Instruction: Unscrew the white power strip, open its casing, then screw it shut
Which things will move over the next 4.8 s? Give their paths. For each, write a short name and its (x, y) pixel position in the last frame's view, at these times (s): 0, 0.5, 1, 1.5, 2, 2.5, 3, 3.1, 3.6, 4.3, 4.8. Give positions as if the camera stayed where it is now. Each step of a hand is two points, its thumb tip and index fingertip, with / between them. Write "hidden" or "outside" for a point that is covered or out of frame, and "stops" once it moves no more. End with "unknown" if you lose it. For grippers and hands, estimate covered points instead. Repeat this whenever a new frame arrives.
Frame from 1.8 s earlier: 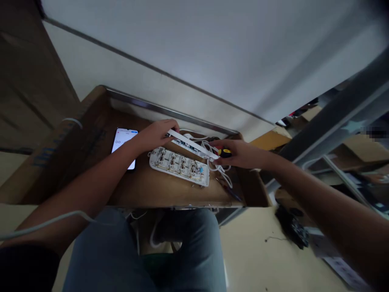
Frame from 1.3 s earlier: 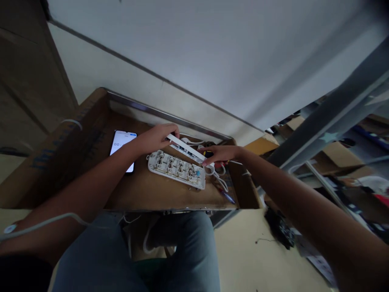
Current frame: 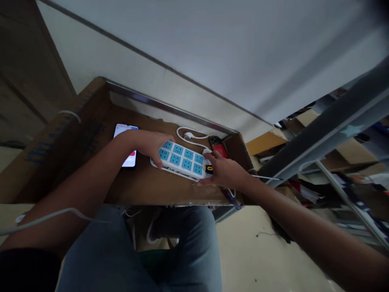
white power strip cover with blue sockets: (183, 160) (179, 159) (178, 160) (179, 159) (180, 159) (179, 161) (180, 161) (180, 160) (183, 158) (189, 149) (186, 139)
white power strip base with cord: (181, 171) (181, 171) (181, 171) (175, 168) (175, 168) (173, 168) (177, 169) (177, 169) (180, 167) (187, 153) (184, 144)
black and yellow screwdriver: (210, 170) (206, 170) (206, 170) (205, 171) (207, 170) (209, 169) (219, 174) (217, 178) (216, 184) (222, 166) (222, 150)
right hand: (197, 185)/(202, 156) (194, 184)/(198, 158) (194, 184)/(197, 157) (194, 184)/(198, 158) (195, 182)/(200, 158) (196, 181)/(197, 157) (211, 176)/(211, 174) (211, 180)/(210, 177) (206, 184)/(206, 170) (216, 168)/(214, 158) (212, 155)/(211, 146)

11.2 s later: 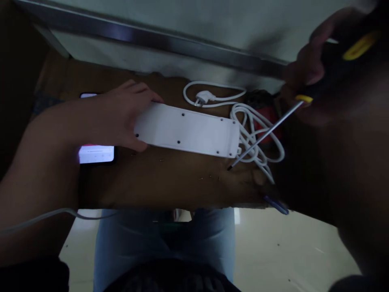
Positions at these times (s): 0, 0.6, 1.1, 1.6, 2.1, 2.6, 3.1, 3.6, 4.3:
black and yellow screwdriver: hidden (317, 90) (321, 101) (284, 123) (318, 100) (355, 79) (352, 77) (359, 75) (321, 90)
small metal screw: hidden (240, 164) (239, 169) (230, 176) (233, 173) (239, 157) (235, 152) (236, 150) (233, 158)
left hand: (151, 141)/(161, 104) (143, 137)/(155, 101) (147, 142)/(158, 106) (152, 144)/(162, 105) stops

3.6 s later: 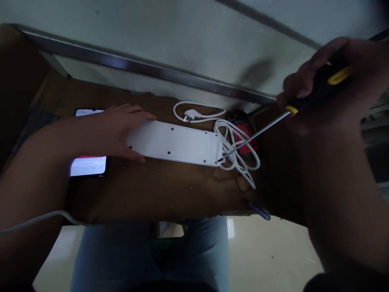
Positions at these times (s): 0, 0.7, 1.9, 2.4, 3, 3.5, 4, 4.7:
white power strip base with cord: (174, 143) (175, 143) (174, 145) (173, 146) (171, 144) (177, 148) (186, 150) (186, 150)
black and yellow screwdriver: (294, 108) (274, 116) hidden hidden (335, 129) outside hidden hidden
small metal screw: (219, 161) (217, 168) hidden hidden (245, 171) hidden hidden hidden
left hand: (144, 156)/(155, 119) (145, 157)/(155, 120) (143, 160)/(148, 125) (142, 161)/(146, 128) (141, 160)/(146, 131) (210, 171)/(210, 133) (237, 164)/(226, 157) (244, 171)/(234, 162)
right hand: (371, 44)/(320, 68) (294, 65)/(287, 81) unknown

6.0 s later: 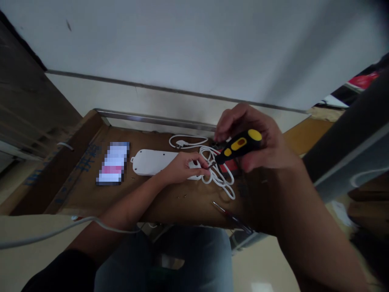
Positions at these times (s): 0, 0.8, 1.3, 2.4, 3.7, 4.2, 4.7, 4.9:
black and yellow screwdriver: (222, 157) (219, 155) (218, 153) (214, 153) (228, 134) (224, 133) (220, 129) (220, 129)
left hand: (211, 175)/(206, 171) (195, 181)/(203, 160) (193, 180)/(202, 161) (193, 180)/(199, 154) (192, 181)/(200, 154) (195, 181)/(200, 154) (198, 160)/(199, 155) (198, 153)/(202, 153)
right hand: (236, 165)/(227, 134) (239, 148)/(227, 141) (246, 151)/(220, 132) (207, 148)/(213, 137) (244, 102)/(246, 113) (233, 105)/(236, 112) (230, 109)/(230, 88) (231, 110)/(230, 88)

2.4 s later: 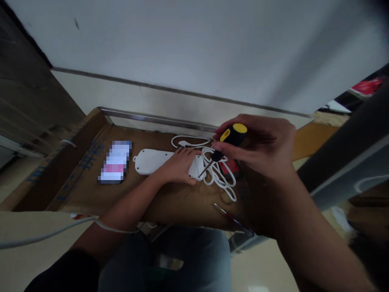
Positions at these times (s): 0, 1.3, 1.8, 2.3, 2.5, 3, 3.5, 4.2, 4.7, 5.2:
black and yellow screwdriver: (219, 154) (233, 135) (229, 135) (226, 130) (225, 130) (217, 133) (220, 132) (220, 130) (221, 131) (223, 133)
left hand: (194, 181)/(201, 154) (194, 181)/(202, 154) (197, 181)/(203, 155) (200, 160)/(201, 155) (201, 153)/(204, 154) (214, 151)/(204, 151) (212, 151)/(205, 150) (211, 148)/(206, 150) (211, 149)/(208, 150) (211, 151)/(208, 150)
right hand: (212, 149)/(218, 138) (251, 104)/(251, 115) (239, 107)/(241, 114) (236, 111)/(237, 90) (237, 112)/(237, 90) (227, 120)/(234, 100) (220, 125)/(239, 98) (237, 116)/(234, 95) (234, 119)/(235, 98) (220, 124)/(230, 108)

